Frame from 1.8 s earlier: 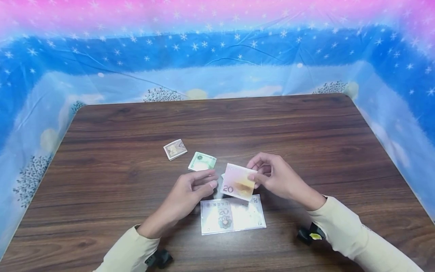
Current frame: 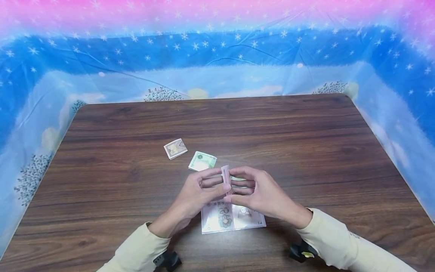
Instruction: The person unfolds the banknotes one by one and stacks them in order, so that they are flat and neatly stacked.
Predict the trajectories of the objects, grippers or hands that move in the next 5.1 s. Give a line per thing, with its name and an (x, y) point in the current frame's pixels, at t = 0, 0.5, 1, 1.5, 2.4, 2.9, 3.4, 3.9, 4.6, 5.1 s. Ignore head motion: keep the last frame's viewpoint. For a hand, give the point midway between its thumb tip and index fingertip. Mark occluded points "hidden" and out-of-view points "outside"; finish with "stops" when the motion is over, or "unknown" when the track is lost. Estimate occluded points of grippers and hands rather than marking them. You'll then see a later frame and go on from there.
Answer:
pink 20 banknote: (226, 182) (228, 180) (234, 182) (232, 186) (233, 213) stops
green 2 banknote: (236, 180) (236, 180) (236, 180) (236, 180) (236, 180) (236, 180) (236, 180) (235, 179) (239, 178) (242, 171)
left hand: (224, 176) (214, 176) (208, 176) (207, 178) (211, 202) (209, 203) (207, 193) (207, 190) (208, 190) (211, 177)
right hand: (222, 183) (234, 176) (240, 175) (242, 180) (246, 203) (247, 202) (247, 182) (237, 175) (240, 170) (245, 164)

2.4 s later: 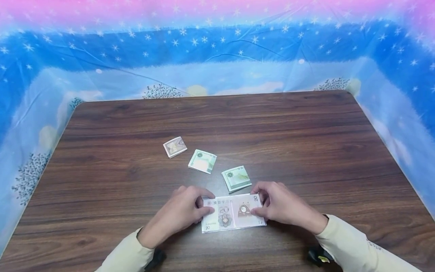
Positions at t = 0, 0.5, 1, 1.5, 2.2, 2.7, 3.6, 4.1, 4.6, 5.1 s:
green 2 banknote: (237, 179) (237, 179) (237, 179) (236, 178) (239, 177) (242, 169) (229, 183) stops
left hand: (211, 201) (209, 202) (207, 192) (206, 189) (208, 189) (211, 176) (217, 175) (223, 176) (215, 175) (207, 176)
right hand: (246, 202) (247, 201) (248, 181) (237, 173) (240, 168) (245, 163) (231, 178) (222, 181) (233, 177) (242, 175)

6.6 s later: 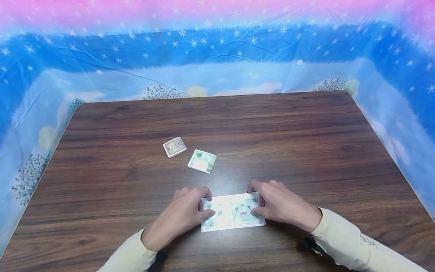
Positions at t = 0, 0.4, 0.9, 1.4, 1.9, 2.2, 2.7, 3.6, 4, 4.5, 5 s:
green 2 banknote: (202, 161) (202, 161) (206, 161) (215, 162) (222, 165) (227, 167) (231, 166) (226, 168) (227, 169) (226, 172) (232, 178)
left hand: (209, 203) (204, 178) (204, 173) (213, 175) (220, 178) (221, 176) (213, 162) (219, 165) (224, 167) (220, 168) (211, 172)
right hand: (244, 201) (242, 183) (229, 163) (224, 158) (227, 156) (231, 157) (236, 156) (230, 166) (223, 171) (225, 172) (240, 172)

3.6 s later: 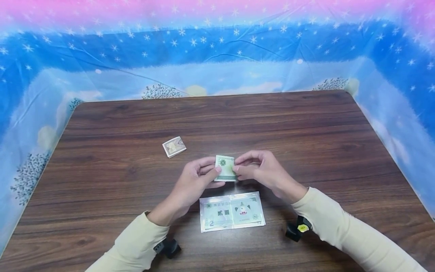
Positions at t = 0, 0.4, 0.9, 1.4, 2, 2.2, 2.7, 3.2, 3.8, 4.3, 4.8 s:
green 2 banknote: (226, 168) (226, 169) (226, 172) (231, 178) (231, 190) (231, 196) (232, 210) stops
small brown banknote: (174, 147) (174, 147) (174, 147) (174, 147) (174, 147) (174, 147) (174, 147) (174, 147) (174, 147) (176, 146) (200, 154)
left hand: (219, 165) (223, 167) (220, 168) (210, 172) (209, 183) (210, 189) (210, 203) (207, 205) (188, 168) (178, 159) (198, 167)
right hand: (230, 166) (223, 171) (225, 172) (239, 172) (243, 185) (245, 188) (244, 201) (245, 199) (244, 182) (237, 165) (229, 158)

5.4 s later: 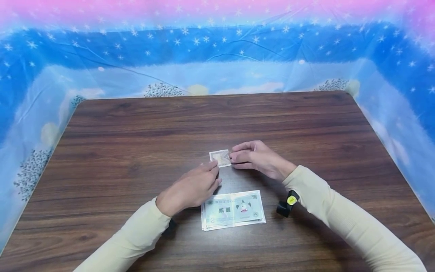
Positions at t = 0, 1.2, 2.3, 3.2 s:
small brown banknote: (220, 159) (228, 160) (227, 165) (230, 181)
left hand: (216, 171) (213, 158) (223, 163) (213, 174)
right hand: (228, 154) (232, 156) (221, 167) (235, 174)

